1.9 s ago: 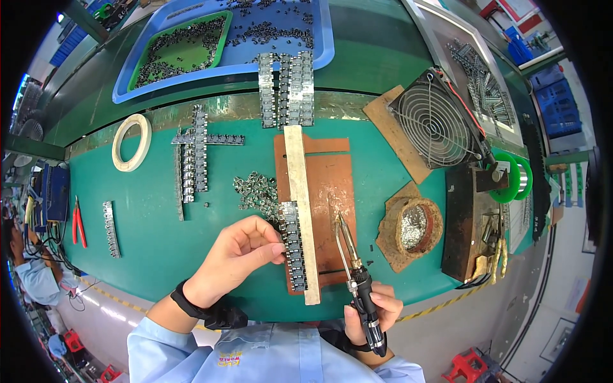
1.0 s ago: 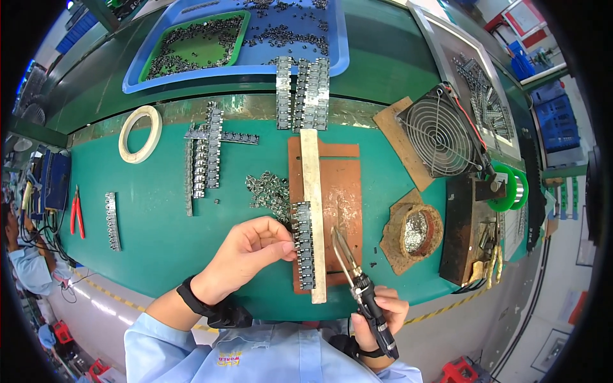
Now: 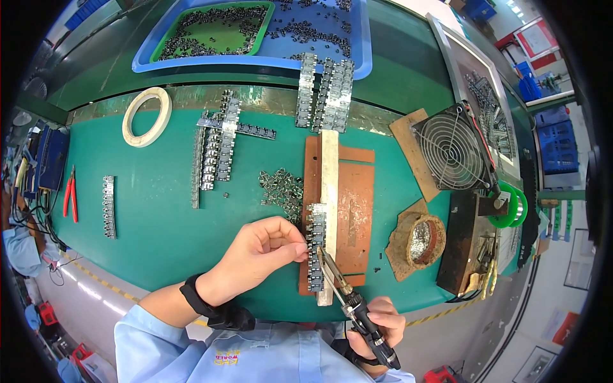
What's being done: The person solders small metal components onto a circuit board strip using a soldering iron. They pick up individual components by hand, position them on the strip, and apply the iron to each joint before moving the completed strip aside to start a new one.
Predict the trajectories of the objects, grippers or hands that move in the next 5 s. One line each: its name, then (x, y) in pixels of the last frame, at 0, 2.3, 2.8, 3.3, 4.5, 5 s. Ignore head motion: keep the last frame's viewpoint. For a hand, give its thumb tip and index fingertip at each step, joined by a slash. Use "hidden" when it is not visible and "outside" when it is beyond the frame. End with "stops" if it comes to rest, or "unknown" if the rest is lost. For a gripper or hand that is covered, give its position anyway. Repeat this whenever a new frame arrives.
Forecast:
black soldering iron: (353, 305) (361, 305) (381, 292) (371, 297) stops
left hand: (301, 248)/(302, 245) (303, 246)/(304, 245) (280, 227)/(279, 224) (277, 243)/(278, 232) (296, 252)/(295, 248) (301, 256)/(298, 252)
right hand: (340, 334)/(372, 315) (346, 332)/(376, 313) (356, 307)/(387, 298) (347, 312)/(367, 303) (343, 309)/(365, 302) (341, 309)/(363, 302)

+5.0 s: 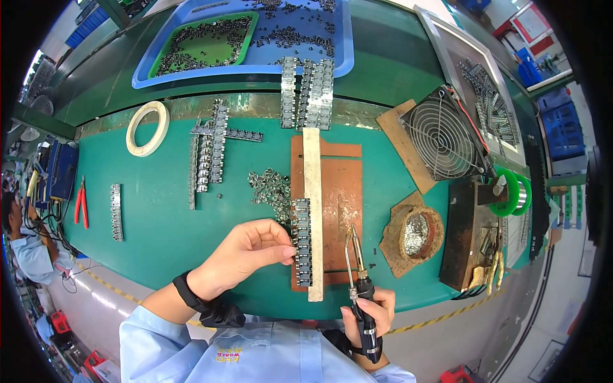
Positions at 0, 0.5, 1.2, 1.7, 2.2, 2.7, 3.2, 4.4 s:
black soldering iron: (363, 290) (364, 289) (369, 302) (346, 307) (352, 304) (351, 309) (372, 296) (374, 285)
right hand: (337, 307)/(357, 299) (339, 305)/(357, 299) (345, 321)/(367, 307) (330, 332)/(345, 316) (334, 334)/(350, 311) (334, 336)/(349, 316) (345, 324)/(363, 306) (353, 302)/(383, 289)

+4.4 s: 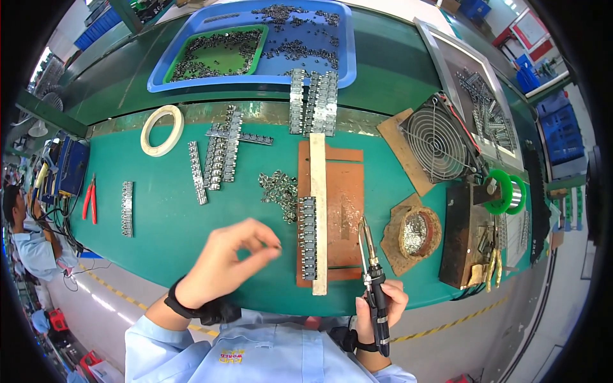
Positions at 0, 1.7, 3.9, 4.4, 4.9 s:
black soldering iron: (374, 282) hidden (350, 309) (376, 307) (405, 295)
small metal component: (280, 248) hidden (303, 256) (303, 256) hidden

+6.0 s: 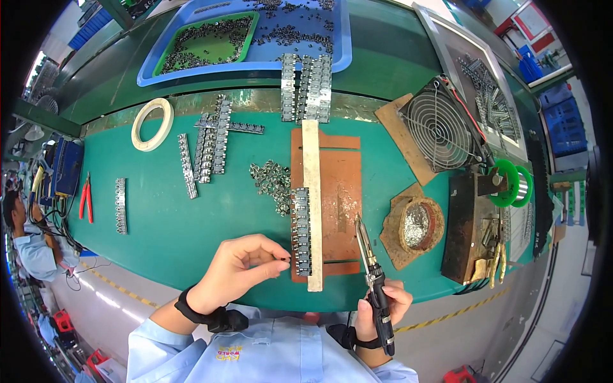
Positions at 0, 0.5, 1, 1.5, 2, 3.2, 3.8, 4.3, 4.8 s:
black soldering iron: (374, 282) (375, 280) (375, 281) (380, 291) (348, 313) (356, 309) (353, 309) (349, 311) (372, 279)
left hand: (280, 265)/(282, 259) (287, 259)/(289, 253) (290, 257)/(288, 253) (290, 259)/(290, 256) (292, 260)/(292, 257) (292, 258)/(294, 257) (292, 258)/(294, 256) (292, 258)/(294, 256) (283, 252)/(285, 249)
right hand: (356, 303)/(386, 288) (356, 303)/(387, 288) (356, 303)/(386, 288) (361, 317)/(392, 300) (335, 336)/(362, 319) (343, 335)/(370, 315) (342, 335)/(366, 315) (339, 335)/(361, 318) (353, 305)/(382, 287)

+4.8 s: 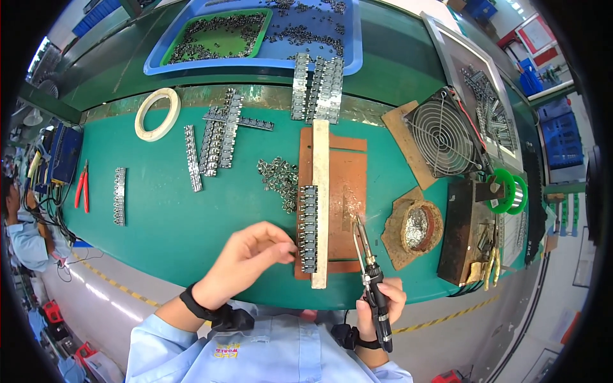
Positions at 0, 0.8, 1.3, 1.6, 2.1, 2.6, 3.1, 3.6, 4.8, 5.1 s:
black soldering iron: (372, 279) (368, 281) (369, 280) (368, 280) (369, 279) (368, 279) (371, 281) (356, 313) stops
small metal component: hidden hidden (277, 248) (290, 259) (299, 260) (299, 260) (301, 262) stops
left hand: (287, 249)/(289, 246) (272, 219)/(274, 213) (271, 250)/(275, 248) (284, 260)/(286, 258) (293, 260)/(292, 256) (293, 261)/(293, 258) (294, 263)/(292, 260) (295, 261)/(297, 261) stops
right hand: (353, 303)/(382, 286) (350, 304)/(377, 286) (352, 303)/(378, 285) (352, 300)/(377, 285) (353, 300)/(377, 285) (350, 305)/(378, 286) (353, 306)/(380, 287) (344, 339)/(367, 317) stops

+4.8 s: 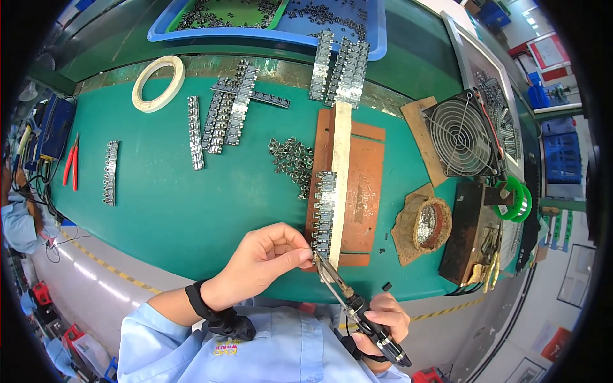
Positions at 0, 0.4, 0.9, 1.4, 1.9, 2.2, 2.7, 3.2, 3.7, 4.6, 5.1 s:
black soldering iron: (358, 307) (359, 310) (358, 310) (415, 286) (388, 274) (386, 274) (384, 272) (384, 272) (378, 287) (365, 314) (352, 313)
small metal component: hidden hidden hidden hidden (300, 244) (299, 245) (297, 261) (307, 259) stops
left hand: (306, 254)/(307, 251) (305, 255)/(308, 252) (307, 254)/(308, 251) (306, 254)/(307, 252) (277, 246)/(278, 234) (288, 247)/(297, 240) (286, 266)/(289, 261) (302, 263)/(297, 256) (303, 264)/(298, 260) (304, 260)/(301, 247) (305, 261)/(302, 247)
right hand: (346, 333)/(370, 313) (348, 336)/(371, 315) (347, 335)/(369, 317) (399, 300)/(421, 291) (369, 293)/(395, 280) stops

